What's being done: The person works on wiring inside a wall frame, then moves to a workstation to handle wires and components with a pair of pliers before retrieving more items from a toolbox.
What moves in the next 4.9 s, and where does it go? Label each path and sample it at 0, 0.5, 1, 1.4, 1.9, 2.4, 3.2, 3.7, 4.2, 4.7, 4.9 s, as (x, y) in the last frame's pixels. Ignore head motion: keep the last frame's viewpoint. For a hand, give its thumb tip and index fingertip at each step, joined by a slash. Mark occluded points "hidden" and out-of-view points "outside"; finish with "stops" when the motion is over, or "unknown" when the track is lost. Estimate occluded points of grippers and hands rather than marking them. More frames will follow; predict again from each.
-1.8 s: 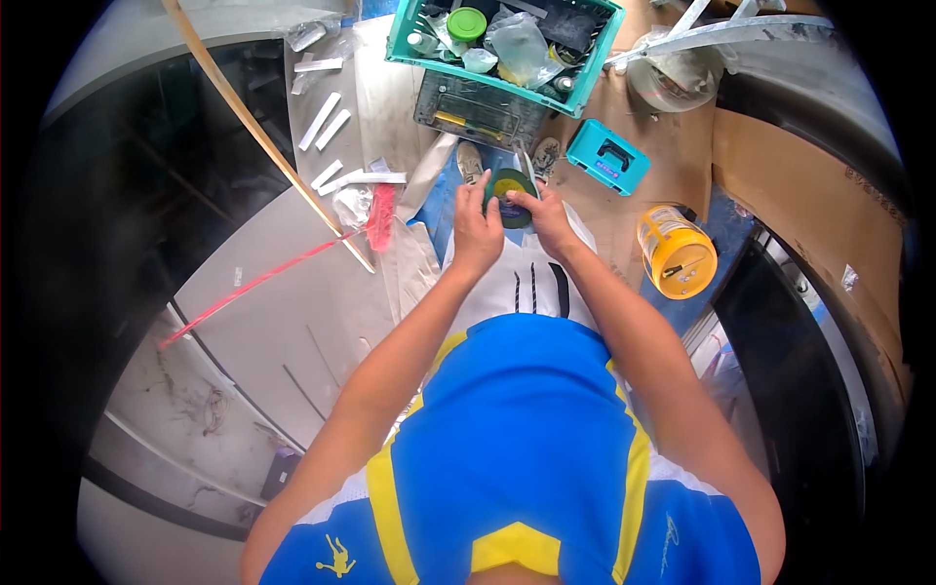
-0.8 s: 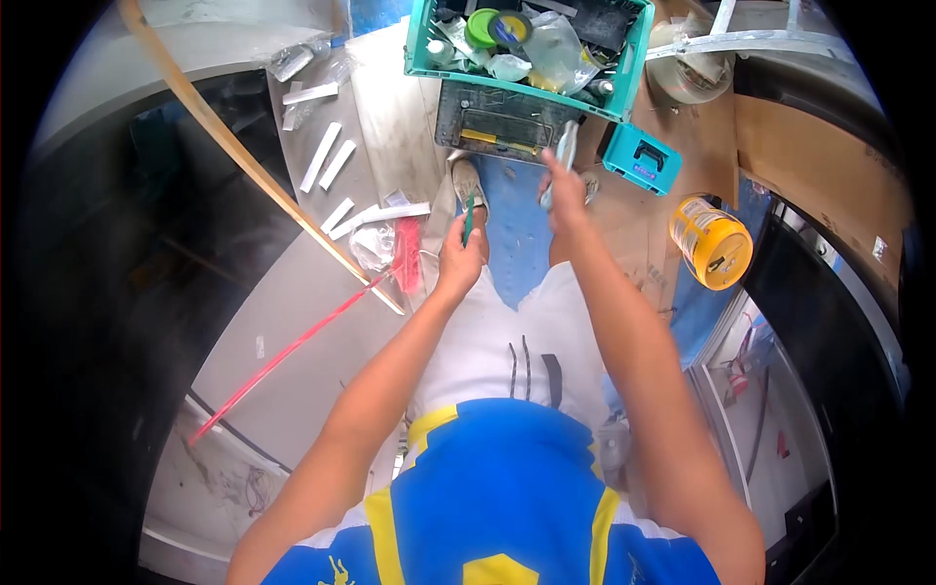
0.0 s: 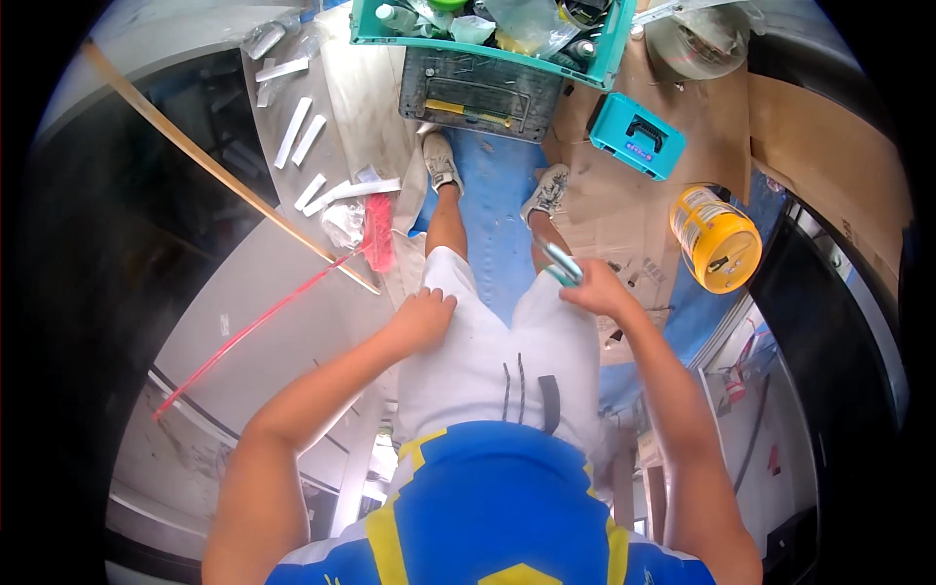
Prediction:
green pencil: (560, 273) (586, 356) (483, 185) (472, 144) (485, 151) (481, 142) (528, 86) (518, 84) (530, 93) stops
light blue utility knife: (563, 262) (586, 347) (480, 178) (465, 135) (482, 137) (464, 126) (512, 93) (497, 92) stops
left hand: (435, 322)/(441, 311) (436, 402)/(438, 402) (508, 182)/(510, 181) (472, 114)/(480, 120) (497, 124)/(497, 134) (491, 110)/(494, 122) (522, 97)/(517, 95) (500, 109)/(504, 108) (482, 104)/(491, 107) (456, 93)/(471, 94) (453, 96)/(468, 94)
right hand: (567, 292)/(572, 285) (604, 380)/(602, 370) (490, 211)/(494, 191) (507, 106)/(517, 102) (565, 105)/(567, 108) (517, 95)/(516, 100) (544, 86)/(552, 82) (535, 75)/(546, 70) (500, 49)/(506, 47) (484, 81)/(489, 76) (472, 76)/(477, 71)

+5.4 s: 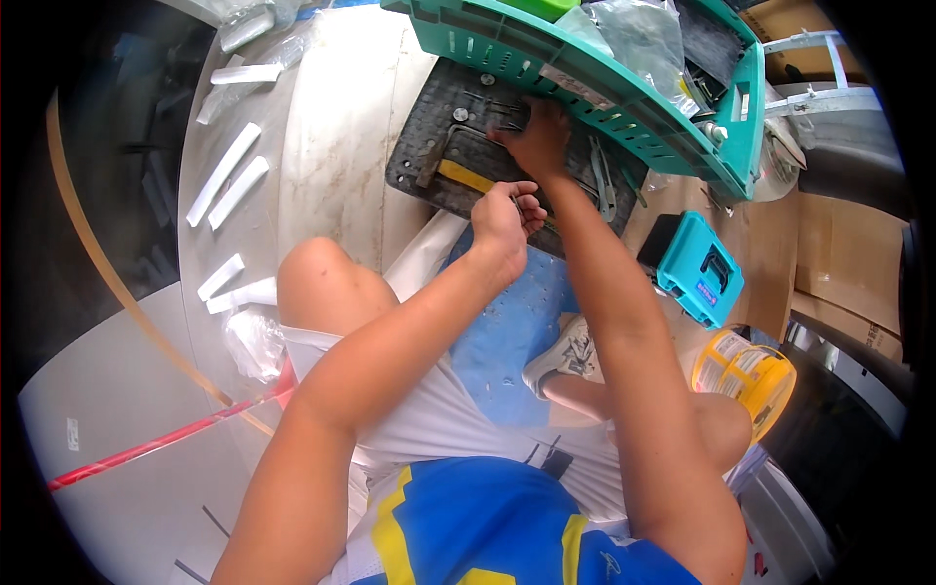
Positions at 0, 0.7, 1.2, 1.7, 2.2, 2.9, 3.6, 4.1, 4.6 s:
bunch of metal nails: (518, 206) (526, 212) (520, 207) (519, 203) (522, 197) (539, 227) (532, 217) (529, 211) (525, 212)
left hand: (511, 187)/(530, 186) (518, 188)/(536, 188) (512, 181)/(528, 180) (508, 177)/(526, 177) (516, 165)/(545, 172) (535, 189)/(540, 210) (523, 185)/(538, 200) (519, 178)/(536, 191) (506, 176)/(528, 188)
right hand: (497, 127)/(526, 97) (501, 127)/(512, 116) (502, 119)/(511, 114) (513, 110)/(525, 113) (529, 214)/(540, 208) (520, 140)/(536, 128) (524, 141)/(541, 138) (539, 140)/(556, 135) (515, 115)/(522, 111)

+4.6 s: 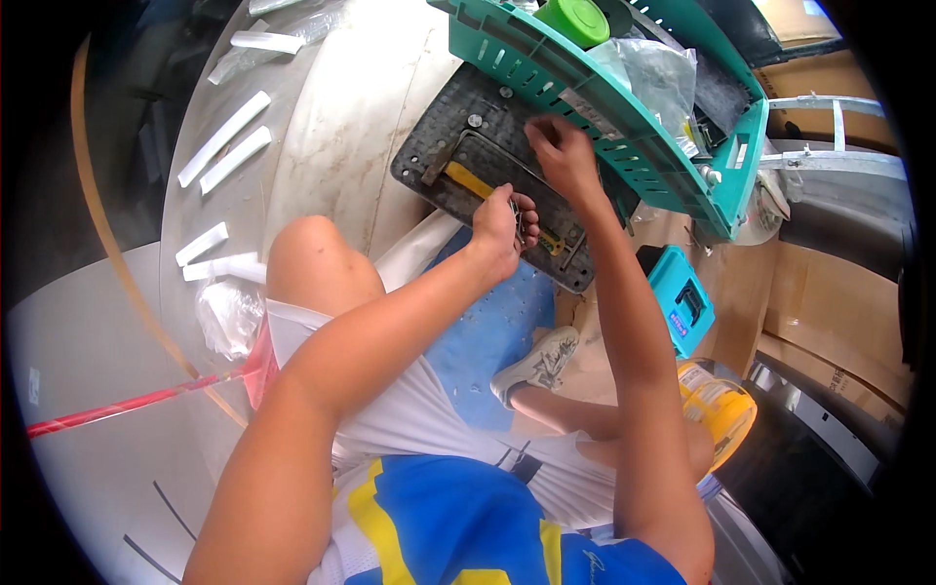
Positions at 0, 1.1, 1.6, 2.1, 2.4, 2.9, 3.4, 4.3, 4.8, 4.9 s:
light blue utility knife: (599, 187) (599, 187) (599, 187) (599, 187) (595, 200) (575, 191) (630, 302) (681, 480) hidden hidden
hammer with yellow and green handle: (472, 183) (472, 183) (472, 183) (472, 183) (472, 183) (472, 183) (471, 191) (637, 469) outside outside
bunch of metal nails: (519, 224) (514, 230) (511, 221) (509, 225) (524, 251) (538, 296) hidden hidden hidden hidden
left hand: (507, 187)/(526, 201) (503, 196)/(519, 210) (502, 191)/(517, 204) (504, 193)/(522, 203) (533, 216)/(537, 233) (562, 267)/(552, 288) (590, 370)/(553, 377) (602, 423)/(585, 475) (726, 453)/(715, 480) (765, 455)/(757, 479)
right hand: (526, 131)/(532, 128) (490, 100)/(499, 98) (503, 117)/(512, 117) (531, 207)/(534, 208) (589, 214)/(627, 209) (572, 211)/(586, 198) (499, 220)/(502, 206) (619, 472)/(611, 474) outside outside

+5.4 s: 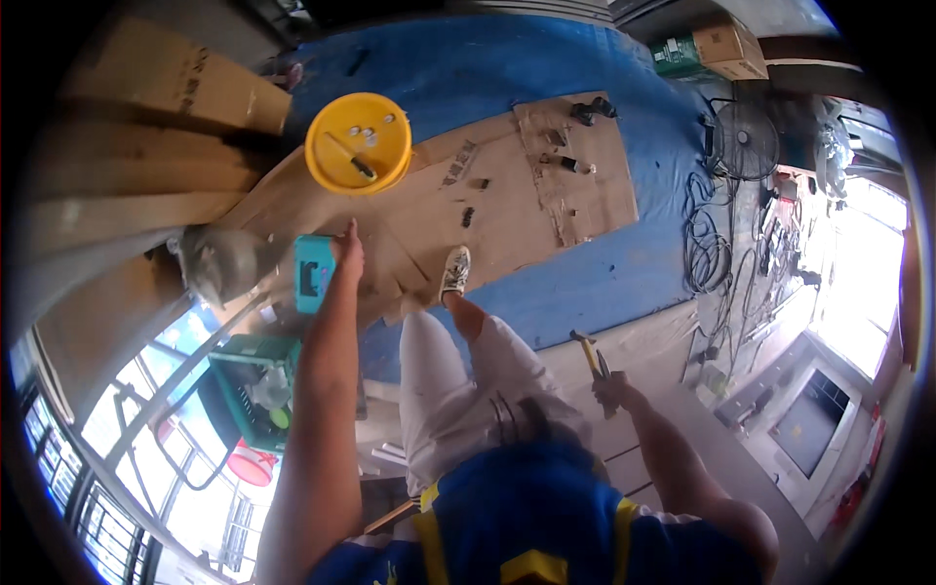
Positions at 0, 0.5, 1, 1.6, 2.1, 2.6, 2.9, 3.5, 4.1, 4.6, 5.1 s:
light blue utility knife: hidden hidden (554, 132) (568, 163) (614, 384) (668, 359) (693, 362) (728, 365) (747, 368) (750, 369) (750, 404)
hammer with yellow and green handle: (595, 366) (594, 243) (544, 133) (551, 163) (589, 388) (634, 354) (625, 362) (703, 358) (729, 360) (737, 357) (738, 395)
long screwdriver with black and yellow handle: (352, 158) (344, 166) (375, 152) (423, 134) (596, 99) (698, 145) (734, 163) (774, 222) (792, 277) (793, 315) (777, 313)
left hand: (353, 219)/(357, 237) (358, 187)/(348, 202) (328, 225)/(327, 215) (413, 199)/(401, 208) (552, 126)/(535, 118) (670, 147)/(659, 134) (711, 169)/(703, 155) (765, 218)/(760, 210) (786, 271)/(784, 267) (791, 307)/(790, 303) (781, 302)/(780, 300)
right hand: (593, 391)/(598, 392) (597, 264)/(605, 260) (556, 152)/(561, 145) (563, 188)/(567, 185) (587, 380)/(583, 385) (640, 359)/(636, 360) (632, 365)/(621, 368) (716, 357)/(709, 359) (741, 354)/(734, 356) (745, 357)/(739, 357) (748, 391)/(743, 392)

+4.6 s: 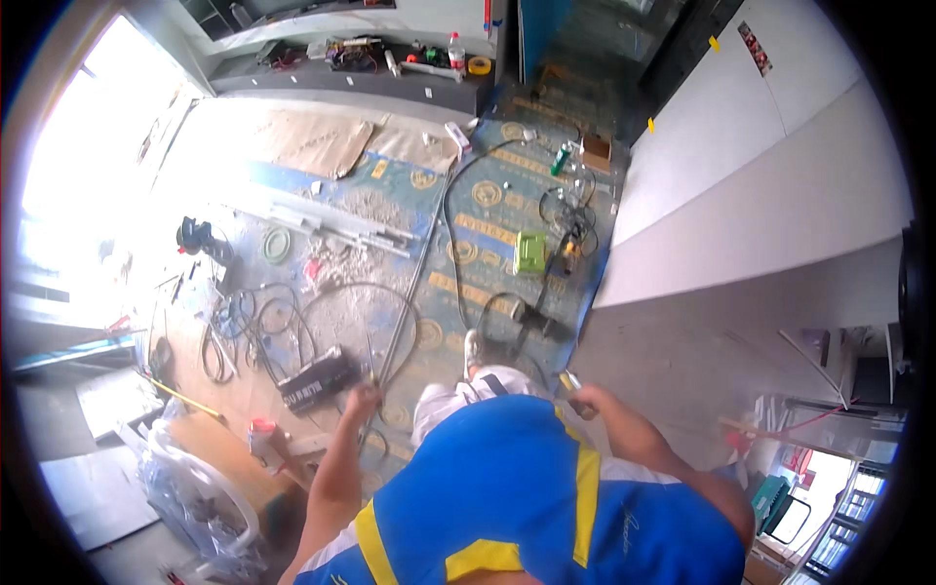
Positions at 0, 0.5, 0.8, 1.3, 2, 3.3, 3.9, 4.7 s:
light blue utility knife: (575, 382) (577, 264) hidden hidden hidden hidden outside outside
hammer with yellow and green handle: (572, 390) (568, 263) (583, 306) (594, 184) hidden hidden outside outside
long screwdriver with black and yellow handle: (370, 373) (373, 332) (406, 142) (455, 101) (556, 29) outside outside outside
left hand: (380, 398)/(377, 398) (368, 361)/(365, 358) (409, 160)/(404, 167) (452, 108)/(443, 113) (557, 30)/(553, 35) outside outside outside
right hand: (570, 403)/(578, 403) (562, 283)/(572, 288) (568, 325)/(574, 333) (590, 197)/(595, 207) (624, 102)/(626, 110) (657, 16)/(657, 23) outside outside

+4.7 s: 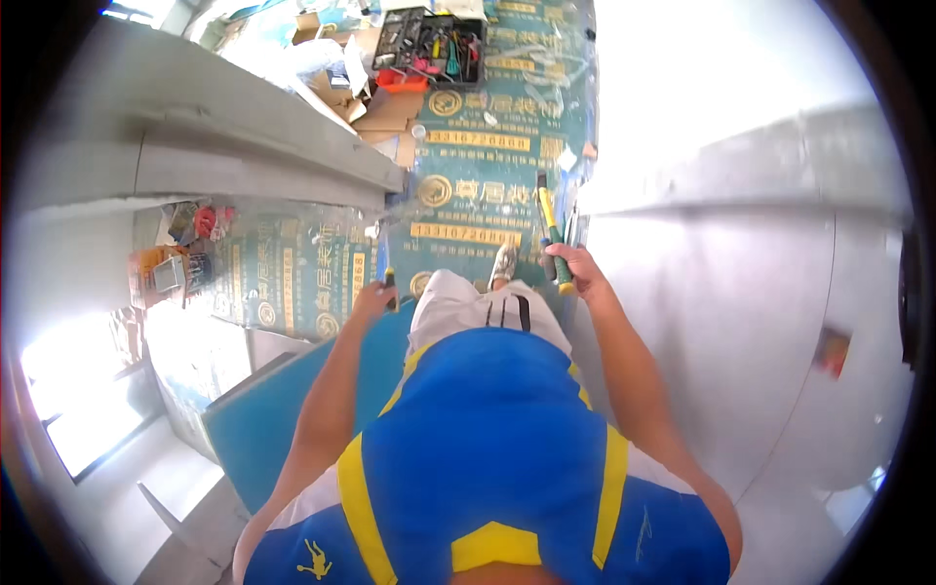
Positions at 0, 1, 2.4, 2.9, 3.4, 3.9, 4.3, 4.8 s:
green pencil: (566, 234) (533, 47) hidden (443, 40) (467, 37) (434, 35) (422, 38) (429, 30)
light blue utility knife: (573, 231) (538, 44) (478, 63) (443, 41) (468, 39) (436, 37) (423, 40) (431, 31)
hammer with yellow and green handle: (551, 231) (524, 44) (462, 52) stops
long screwdriver with black and yellow handle: (389, 273) (466, 52) (433, 50) (439, 45) (405, 29) (416, 49) (420, 52) (426, 53)
left hand: (393, 288)/(387, 290) (470, 61)/(464, 70) (438, 51)/(434, 58) (437, 39)/(439, 43) (402, 25)/(403, 30) (422, 47)/(422, 53) (426, 51)/(426, 56) (431, 53)/(431, 57)
right hand: (550, 250)/(545, 250) (523, 54)/(524, 56) (472, 63)/(482, 71) (445, 45)/(451, 43) (471, 42)/(477, 40) (440, 37)/(435, 35) (429, 35)/(423, 35) (435, 33)/(431, 30)

